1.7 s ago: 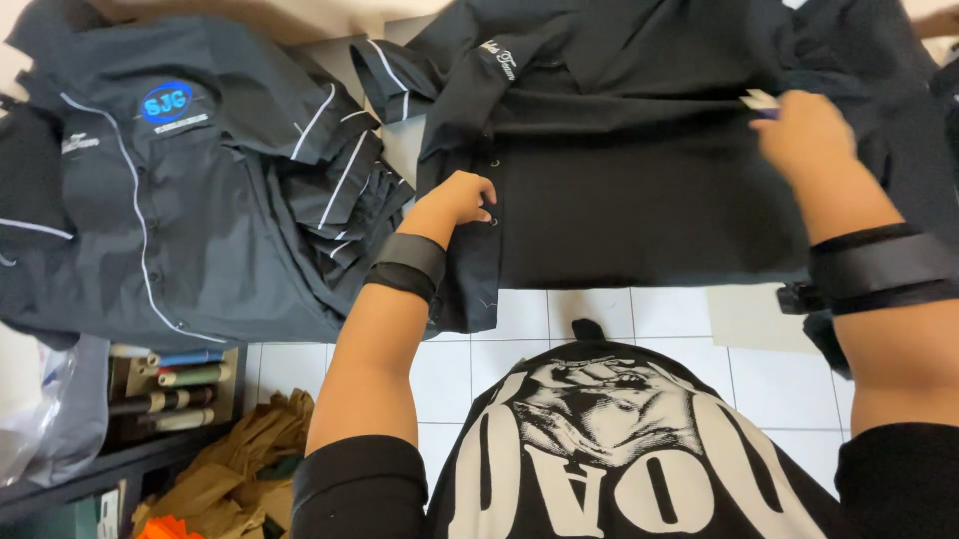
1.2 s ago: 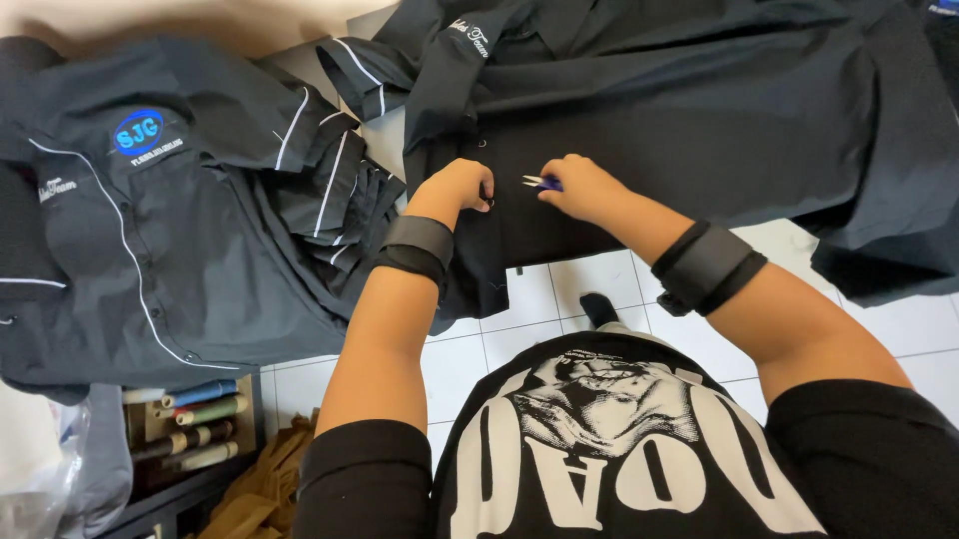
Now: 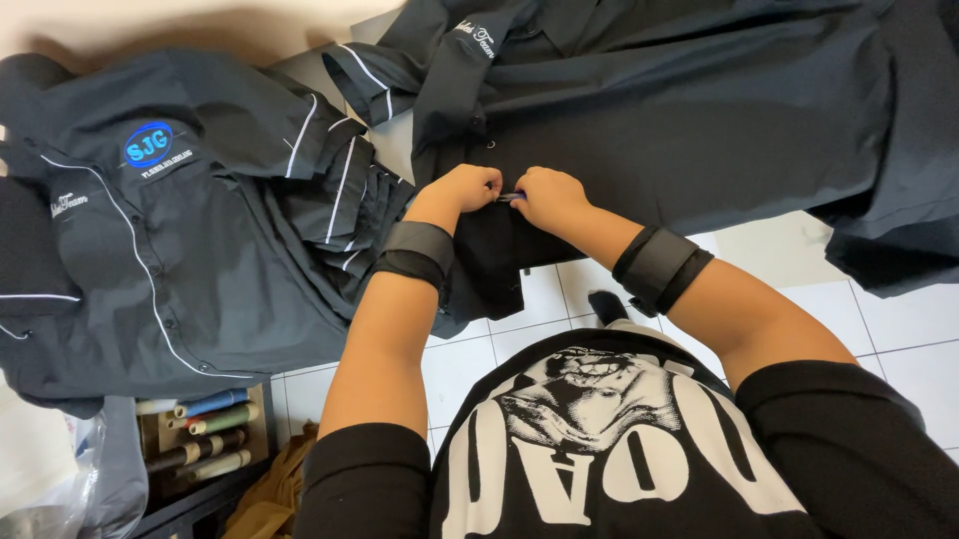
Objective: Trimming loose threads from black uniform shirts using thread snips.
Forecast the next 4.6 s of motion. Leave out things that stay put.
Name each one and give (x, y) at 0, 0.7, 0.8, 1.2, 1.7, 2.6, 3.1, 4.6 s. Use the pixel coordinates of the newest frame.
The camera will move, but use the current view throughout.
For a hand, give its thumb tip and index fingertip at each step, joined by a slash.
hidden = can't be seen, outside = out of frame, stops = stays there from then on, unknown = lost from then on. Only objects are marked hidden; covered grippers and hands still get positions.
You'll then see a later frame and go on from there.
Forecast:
purple thread snips: (514, 196) (510, 195) (510, 195) (509, 195) (511, 196) (522, 187) (518, 187) (594, 168)
left hand: (495, 194)/(498, 192) (493, 192)/(497, 189) (494, 192)/(497, 189) (493, 189)/(496, 184) (497, 190)/(499, 188) (502, 180)/(504, 177) (505, 181)/(506, 178) (522, 271)/(541, 264)
right hand: (514, 203)/(520, 195) (512, 203)/(520, 195) (513, 204)/(520, 195) (513, 204)/(522, 195) (511, 204)/(520, 197) (522, 197)/(530, 189) (519, 194)/(527, 191) (583, 179)/(589, 166)

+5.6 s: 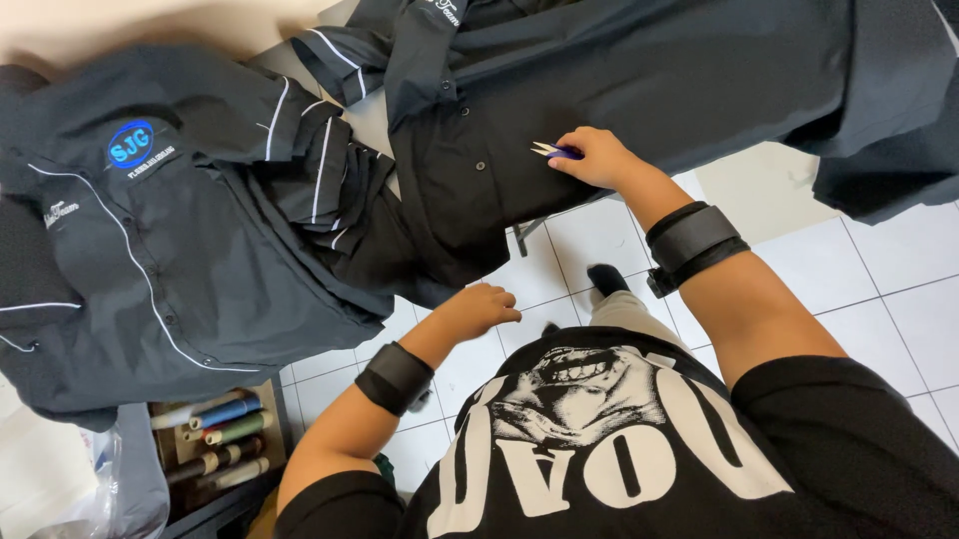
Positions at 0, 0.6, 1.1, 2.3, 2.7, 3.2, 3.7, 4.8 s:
purple thread snips: (559, 151) (552, 163) (590, 205) (670, 254) (561, 284) (554, 287) (532, 259) (547, 238)
black uniform shirt with white piping: (614, 82) (614, 82) (593, 106) (602, 127) (645, 127) (651, 133) (655, 122) (677, 134)
left hand: (503, 319)/(516, 318) (499, 301)/(492, 280) (474, 296)/(479, 291) (461, 301)/(470, 307) (493, 288)/(503, 299) (501, 286)/(511, 302) (483, 276)/(474, 275) (494, 254)/(494, 255)
right hand: (551, 165)/(556, 150) (544, 175)/(548, 162) (583, 220)/(581, 199) (660, 268)/(659, 247) (556, 297)/(537, 279) (523, 298)/(521, 288) (507, 266)/(512, 263) (544, 258)/(538, 243)

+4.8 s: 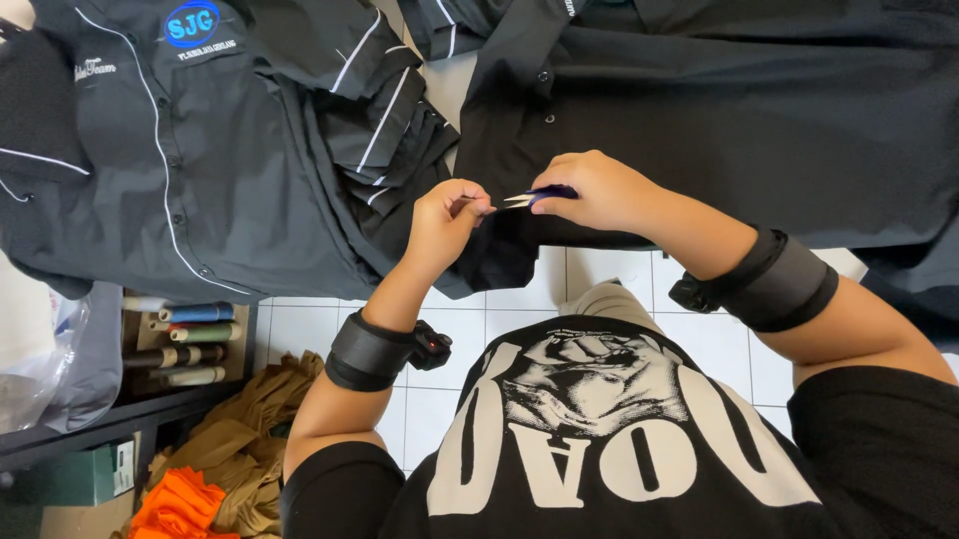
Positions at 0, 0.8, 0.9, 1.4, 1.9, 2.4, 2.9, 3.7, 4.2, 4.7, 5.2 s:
purple thread snips: (542, 195) (522, 208) (522, 208) (569, 230) (771, 273) outside outside outside (902, 114) (932, 66) outside
black uniform shirt with white piping: (697, 120) (698, 116) (699, 115) (736, 113) (714, 142) (714, 142) (724, 137) (723, 99) (663, 106) (652, 96) (671, 89)
left hand: (486, 201)/(486, 202) (494, 206)/(493, 209) (492, 205)/(493, 209) (489, 246)/(491, 252) (518, 333)/(503, 334) (501, 347)/(487, 348) (504, 329)/(492, 310) (782, 223)/(792, 195) (817, 205)/(851, 145) (708, 151)/(707, 130) (655, 186)/(662, 148)
right hand: (535, 213)/(532, 199) (514, 221)/(514, 211) (515, 221)/(514, 211) (564, 244)/(565, 227) (750, 279)/(757, 270) outside outside outside (886, 146)/(874, 79) (916, 93)/(916, 51) outside

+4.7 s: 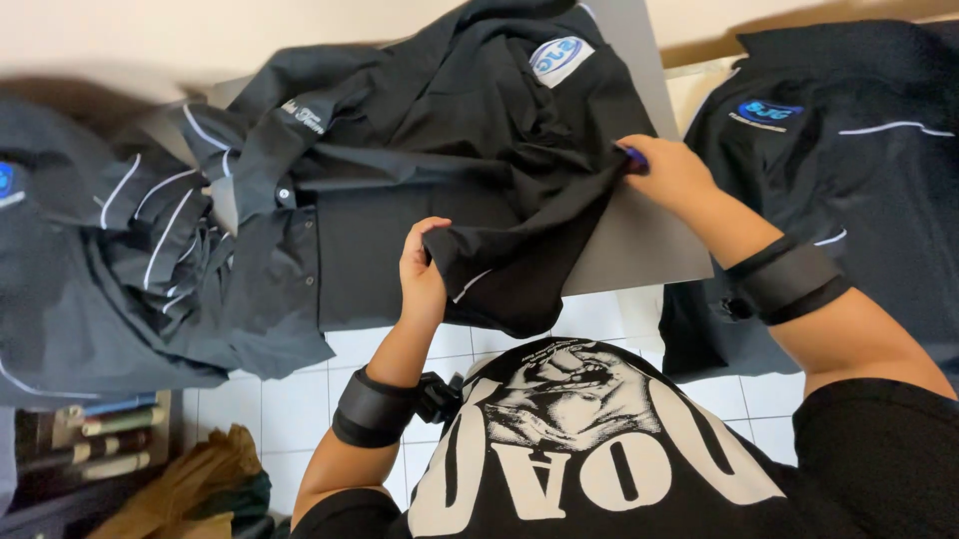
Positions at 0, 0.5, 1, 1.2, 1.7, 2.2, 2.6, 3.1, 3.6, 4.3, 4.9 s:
purple thread snips: (631, 156) (673, 104) (676, 68) (639, 67) (603, 34) (617, 115) (632, 166) (735, 32) (722, 49) (664, 88) (725, 62)
black uniform shirt with white piping: (435, 187) (449, 180) (439, 195) (426, 198) (422, 198) (452, 203) (451, 201) (464, 189) (464, 201) (452, 195) (462, 182)
left hand: (452, 239)/(446, 222) (422, 268)/(414, 239) (412, 310)/(404, 308) (372, 301)/(367, 276) (379, 303)/(374, 300) (333, 292)/(347, 295) (308, 300)/(326, 296) (302, 307)/(321, 304) (314, 296)/(333, 293) (302, 319)/(315, 310) (310, 323)/(312, 314)
right hand: (626, 176)/(618, 144) (657, 107)/(663, 100) (662, 83)/(669, 71) (630, 84)/(634, 71) (594, 61)/(594, 56) (607, 145)/(597, 111) (639, 173)/(635, 154) (712, 56)/(718, 49) (711, 58)/(721, 56) (665, 101)/(663, 89) (710, 83)/(708, 81)

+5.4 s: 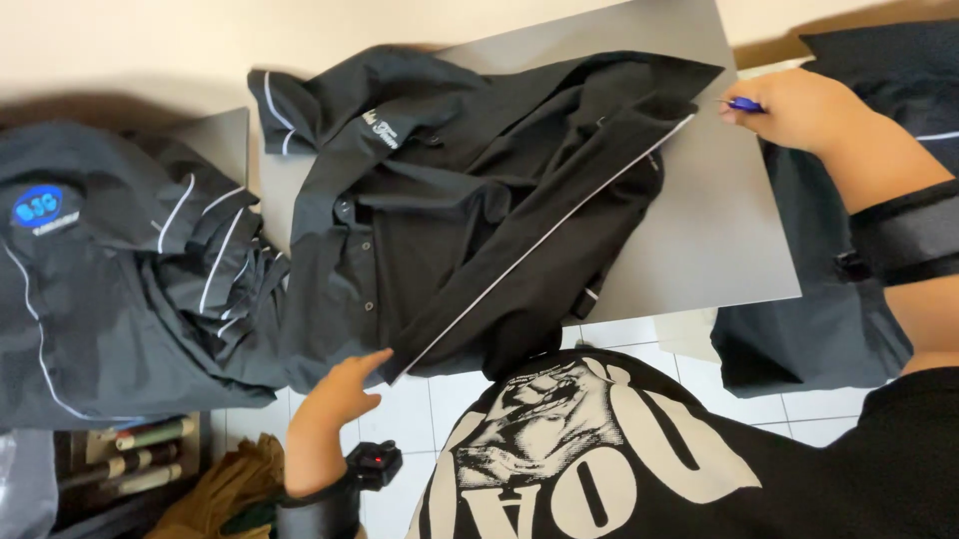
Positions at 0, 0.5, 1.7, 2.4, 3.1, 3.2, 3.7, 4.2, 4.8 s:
purple thread snips: (742, 105) (770, 148) (599, 131) (589, 136) (584, 138) (584, 139) (585, 138) (760, 112) (732, 177)
black uniform shirt with white piping: (472, 217) (472, 217) (454, 239) (448, 238) (448, 240) (448, 240) (447, 240) (453, 188) (453, 188)
left hand: (374, 389)/(395, 342) (490, 192)/(500, 175) (552, 143)/(541, 139) (559, 143)/(556, 137) (560, 132)/(560, 130) (560, 131)/(561, 131) (558, 123)/(560, 122) (519, 146)/(508, 148) (439, 294)/(439, 292)
right hand: (727, 119)/(728, 108) (752, 161)/(766, 146) (594, 144)/(594, 128) (586, 147)/(587, 137) (581, 148)/(582, 136) (580, 148)/(580, 139) (585, 146)/(584, 137) (742, 121)/(747, 110) (727, 185)/(729, 176)

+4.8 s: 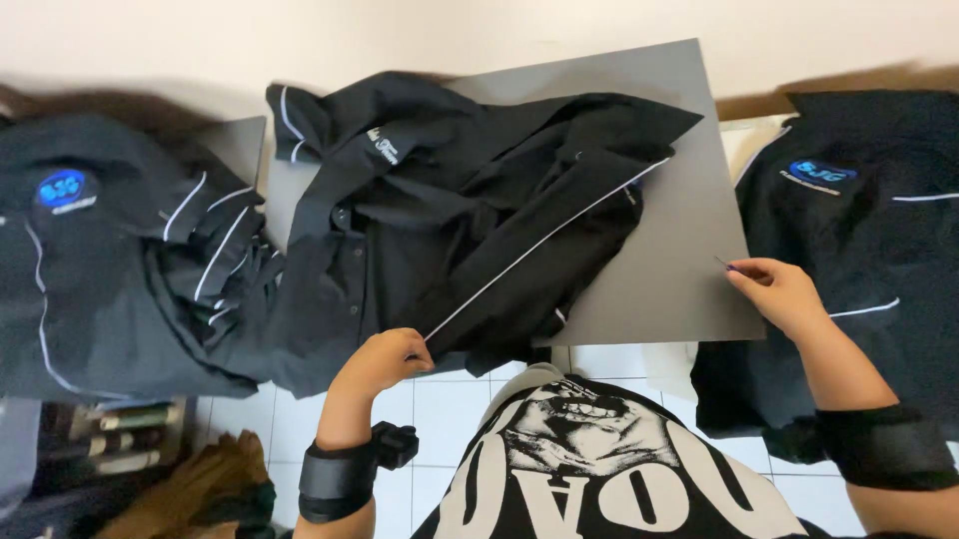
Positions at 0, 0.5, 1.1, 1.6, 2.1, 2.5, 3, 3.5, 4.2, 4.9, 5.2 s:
purple thread snips: (734, 268) (696, 279) (440, 218) (412, 202) (399, 123) (415, 210) (460, 191) (460, 205) (465, 145) (516, 124) (532, 109)
black uniform shirt with white piping: (457, 232) (457, 232) (461, 259) (484, 269) (470, 259) (468, 262) (477, 264) (479, 262) (480, 275) stops
left hand: (427, 368)/(428, 364) (312, 387)/(320, 374) (343, 366)/(319, 368) (282, 387)/(288, 370) (230, 354)/(229, 370) (230, 357)/(232, 358) (227, 360)/(229, 362) (232, 366)/(230, 363) (219, 363)/(225, 366) (205, 352)/(210, 358) (205, 351)/(212, 359)
right hand: (729, 276)/(732, 265) (686, 287)/(694, 277) (438, 233)/(447, 222) (418, 205)/(412, 199) (402, 141)/(402, 140) (413, 227)/(411, 199) (457, 208)/(448, 193) (458, 216)/(446, 190) (458, 157)/(454, 150) (515, 145)/(520, 127) (528, 131)/(535, 116)

